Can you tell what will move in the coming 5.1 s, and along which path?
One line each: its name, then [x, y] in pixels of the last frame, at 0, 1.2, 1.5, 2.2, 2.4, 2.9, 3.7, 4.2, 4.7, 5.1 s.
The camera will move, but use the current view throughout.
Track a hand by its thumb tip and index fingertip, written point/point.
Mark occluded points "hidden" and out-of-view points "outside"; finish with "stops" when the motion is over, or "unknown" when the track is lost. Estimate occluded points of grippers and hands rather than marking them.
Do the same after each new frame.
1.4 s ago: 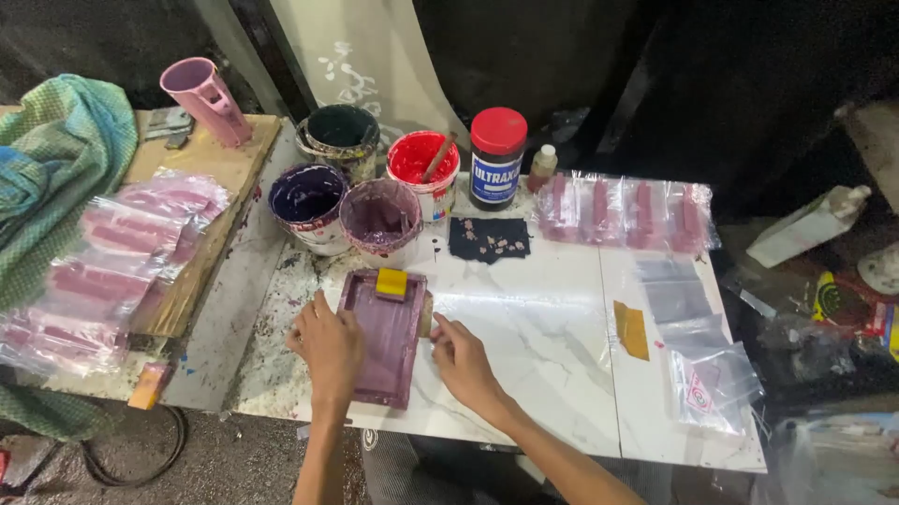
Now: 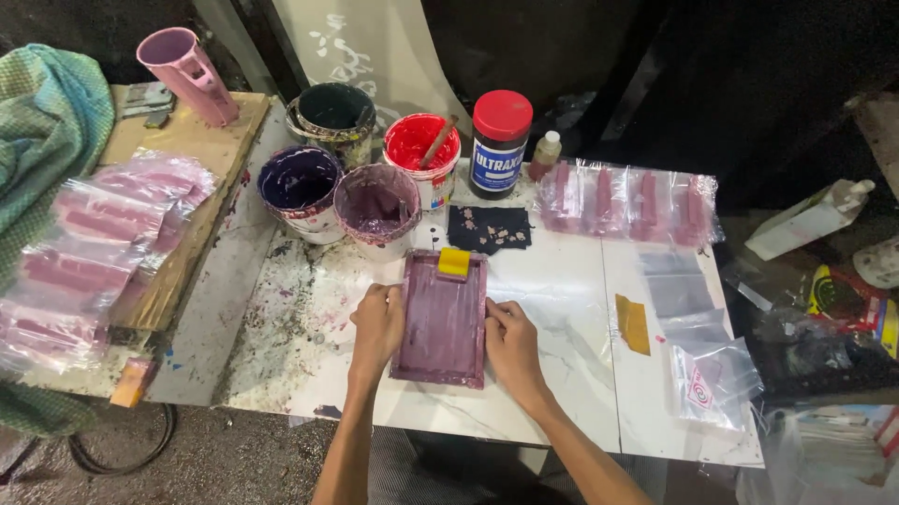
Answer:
left hand: [391, 293]/[405, 293] [389, 298]/[399, 294] [393, 301]/[402, 298] [391, 297]/[400, 294] [392, 298]/[400, 294] [392, 297]/[401, 294] [397, 301]/[402, 288] [423, 397]/[405, 285] [428, 402]/[409, 286] [433, 397]/[409, 289]
right hand: [491, 318]/[483, 298] [505, 325]/[493, 309] [497, 329]/[486, 312] [497, 332]/[487, 312] [498, 332]/[487, 312] [496, 331]/[487, 311] [499, 327]/[491, 307] [462, 260]/[455, 245] [462, 259]/[456, 251] [457, 267]/[452, 261]

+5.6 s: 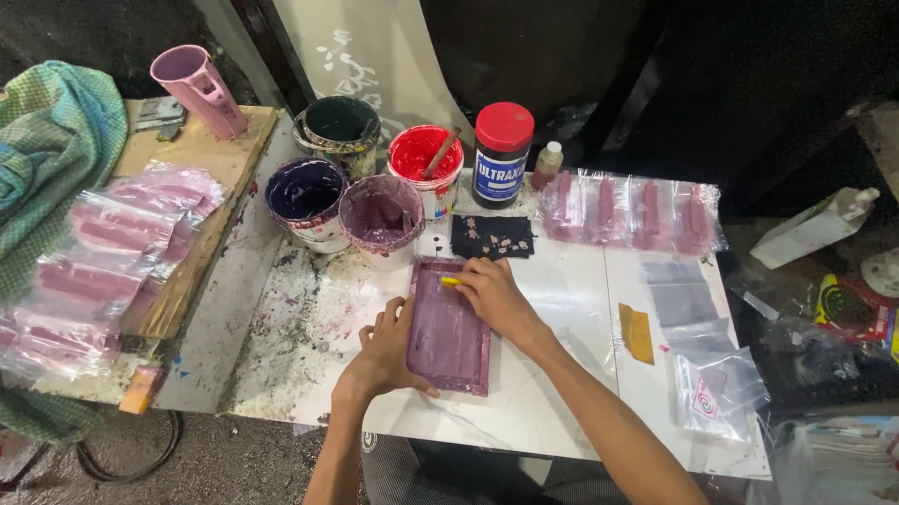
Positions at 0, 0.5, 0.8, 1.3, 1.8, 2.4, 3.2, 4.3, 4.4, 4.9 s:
small yellow squeegee: [454, 282] [450, 285] [449, 280] [451, 272] [443, 323] [447, 273] [440, 346] [448, 301] [455, 282] [447, 353]
right hand: [455, 286]/[451, 285] [452, 285]/[449, 286] [452, 283]/[447, 285] [455, 271]/[450, 274] [451, 335]/[445, 329] [453, 277]/[448, 276] [458, 361]/[453, 354] [458, 312]/[453, 312] [465, 284]/[460, 286] [464, 375]/[456, 361]

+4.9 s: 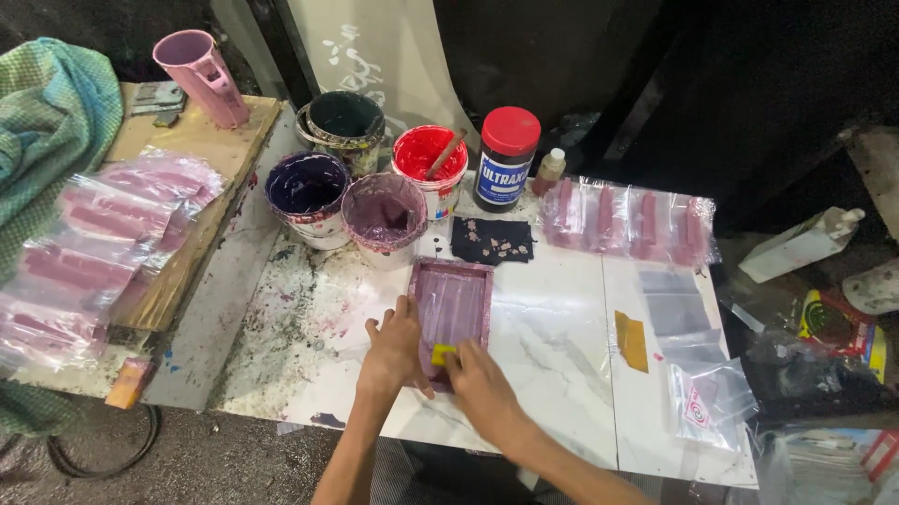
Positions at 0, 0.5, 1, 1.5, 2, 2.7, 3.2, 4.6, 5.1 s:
small yellow squeegee: [444, 355] [452, 276] [439, 363] [449, 273] [437, 361] [446, 305] [452, 301] [452, 299] [447, 320]
left hand: [434, 398]/[407, 297] [424, 398]/[412, 302] [423, 398]/[412, 303] [420, 396]/[410, 302] [433, 397]/[406, 296] [433, 398]/[409, 296] [423, 397]/[412, 304] [415, 398]/[411, 303] [433, 397]/[409, 301]
right hand: [461, 378]/[453, 364] [459, 280]/[455, 277] [452, 381]/[440, 366] [457, 276]/[456, 277] [458, 378]/[448, 372] [464, 316]/[451, 304] [457, 309]/[453, 307] [456, 309]/[454, 305] [474, 331]/[450, 320]

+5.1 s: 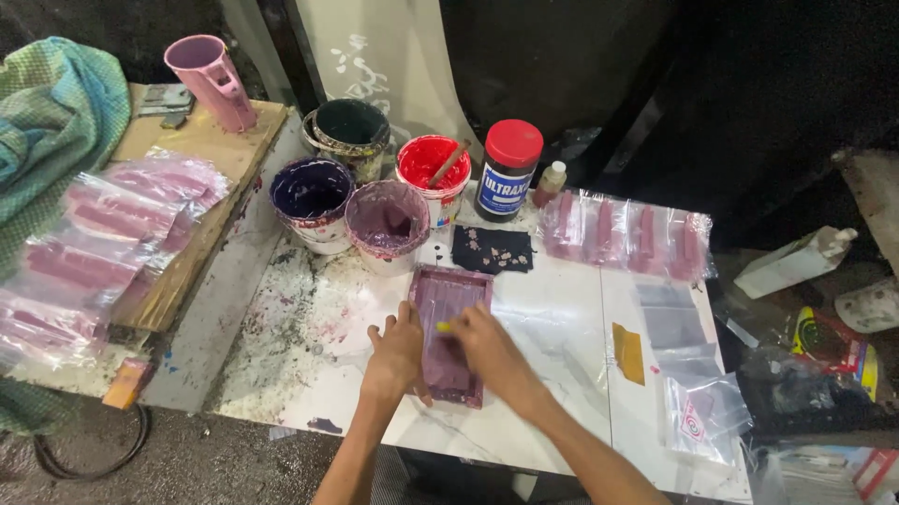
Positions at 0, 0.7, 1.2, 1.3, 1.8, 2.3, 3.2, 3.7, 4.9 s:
small yellow squeegee: [447, 327] [432, 374] [449, 280] [449, 276] [448, 300] [441, 370] [456, 271] [479, 271] [479, 271]
left hand: [432, 405]/[409, 308] [432, 405]/[408, 306] [422, 406]/[412, 309] [421, 406]/[413, 310] [421, 406]/[413, 311] [432, 406]/[406, 304] [423, 405]/[414, 309] [416, 329]/[412, 309] [411, 315]/[407, 307]
right hand: [473, 338]/[450, 327] [457, 390]/[441, 381] [458, 282]/[456, 285] [457, 278]/[454, 278] [453, 309]/[454, 307] [449, 388]/[443, 372] [460, 273]/[453, 268] [509, 317]/[497, 310] [500, 347]/[494, 323]

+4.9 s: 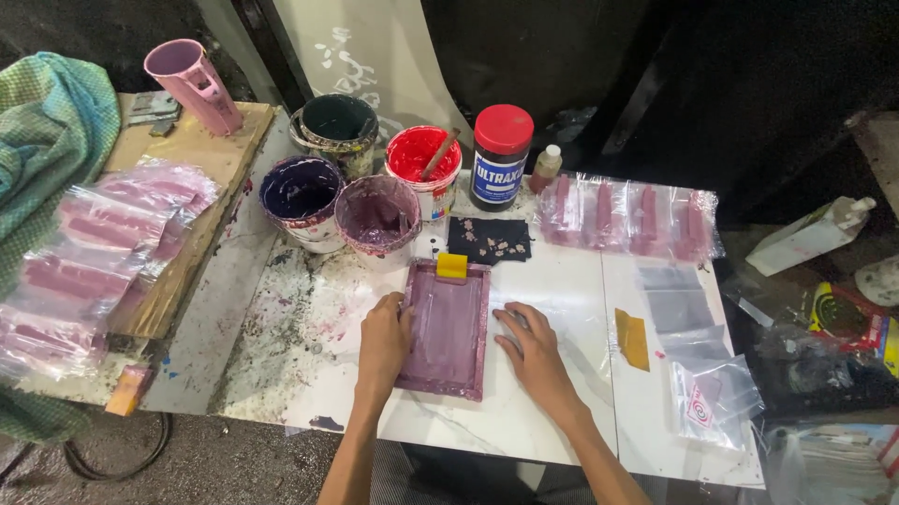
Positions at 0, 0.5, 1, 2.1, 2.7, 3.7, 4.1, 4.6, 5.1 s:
purple-stained screen printing frame: [444, 328] [444, 328] [443, 328] [443, 328] [442, 328] [466, 321] [502, 322] [549, 321] [527, 325]
left hand: [408, 309]/[404, 301] [408, 309]/[405, 302] [408, 309]/[404, 303] [407, 309]/[404, 302] [406, 309]/[404, 302] [425, 301]/[428, 300] [459, 306]/[459, 301] [433, 295]/[435, 286] [432, 330]/[435, 331]
right hand: [498, 338]/[492, 313] [498, 337]/[492, 313] [499, 338]/[492, 313] [492, 340]/[491, 312] [489, 345]/[488, 314] [514, 334]/[514, 316] [541, 333]/[550, 317] [587, 336]/[599, 321] [567, 336]/[577, 322]

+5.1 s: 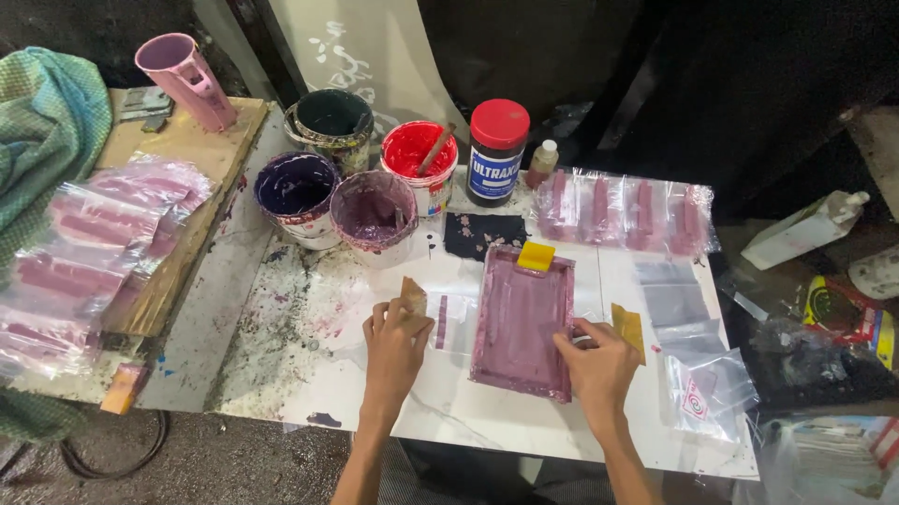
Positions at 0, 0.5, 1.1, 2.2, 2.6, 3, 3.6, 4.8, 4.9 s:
purple-stained screen printing frame: [524, 321] [506, 325] [492, 327] stops
left hand: [429, 326]/[432, 327] [428, 334]/[424, 334] [429, 328]/[424, 332] [450, 312]/[452, 303] [450, 317]/[452, 304] [456, 322]/[452, 305] [450, 320]/[452, 306] [474, 358]/[452, 301] [480, 390]/[451, 300]
right hand: [563, 332]/[573, 318] [541, 333]/[554, 318] [525, 339]/[539, 323] [534, 328]/[538, 316] [559, 321]/[552, 308] [546, 325]/[540, 314] [533, 337]/[531, 321] [578, 319]/[569, 304] [570, 313]/[560, 299]

